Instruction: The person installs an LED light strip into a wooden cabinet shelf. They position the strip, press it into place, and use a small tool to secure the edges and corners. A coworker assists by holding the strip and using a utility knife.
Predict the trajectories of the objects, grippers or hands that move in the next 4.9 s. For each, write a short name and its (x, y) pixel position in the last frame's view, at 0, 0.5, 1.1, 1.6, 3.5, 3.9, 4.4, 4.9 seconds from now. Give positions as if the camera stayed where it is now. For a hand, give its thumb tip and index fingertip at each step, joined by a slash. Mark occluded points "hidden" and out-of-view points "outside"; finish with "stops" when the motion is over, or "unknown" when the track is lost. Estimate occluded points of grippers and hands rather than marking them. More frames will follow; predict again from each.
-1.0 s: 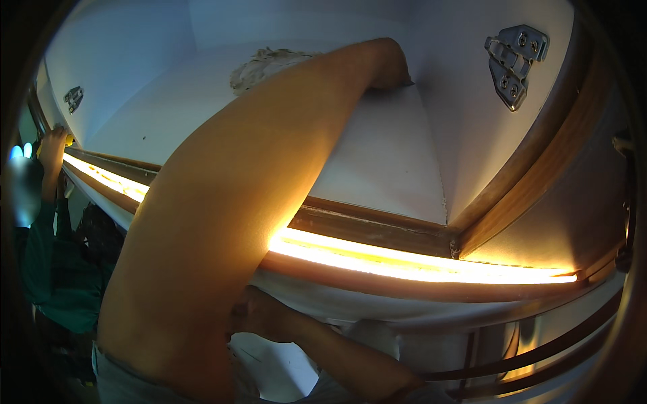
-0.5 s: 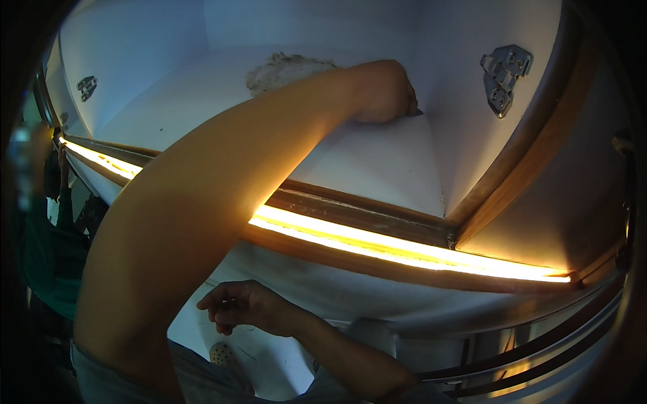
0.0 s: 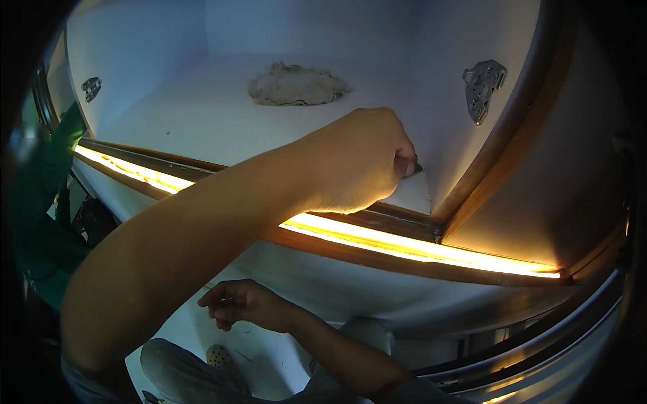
small metal scraper blade: (416, 169) (422, 204) (399, 102) hidden hidden hidden hidden hidden
left hand: (411, 169)/(403, 170) (402, 208)/(398, 203) (399, 92)/(384, 93) (393, 95)/(393, 95) (385, 115)/(391, 118) (379, 125)/(384, 128) (361, 142)/(377, 140) (401, 153)/(409, 157)
right hand: (215, 316)/(201, 305) (220, 312)/(206, 303) (224, 312)/(211, 304) (225, 314)/(216, 311) (228, 325)/(216, 318) (229, 321)/(220, 315) stops

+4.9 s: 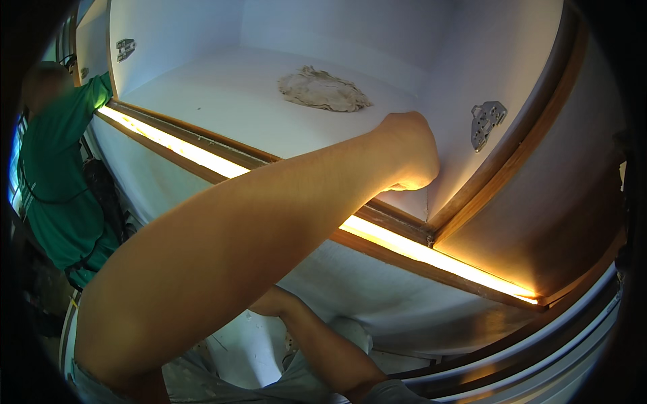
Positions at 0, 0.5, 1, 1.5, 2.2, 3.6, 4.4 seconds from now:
left hand: (404, 166)/(410, 171) (386, 192)/(397, 191) (400, 197)/(404, 196) (405, 202)/(404, 204) (398, 110)/(398, 115) (403, 132)/(402, 134) (403, 159)/(406, 165)
right hand: (215, 301)/(209, 295) (216, 306)/(210, 299) (217, 310)/(208, 302) (217, 310)/(205, 301) (221, 305)/(211, 297) (216, 305)/(205, 301) (222, 313)/(205, 305)

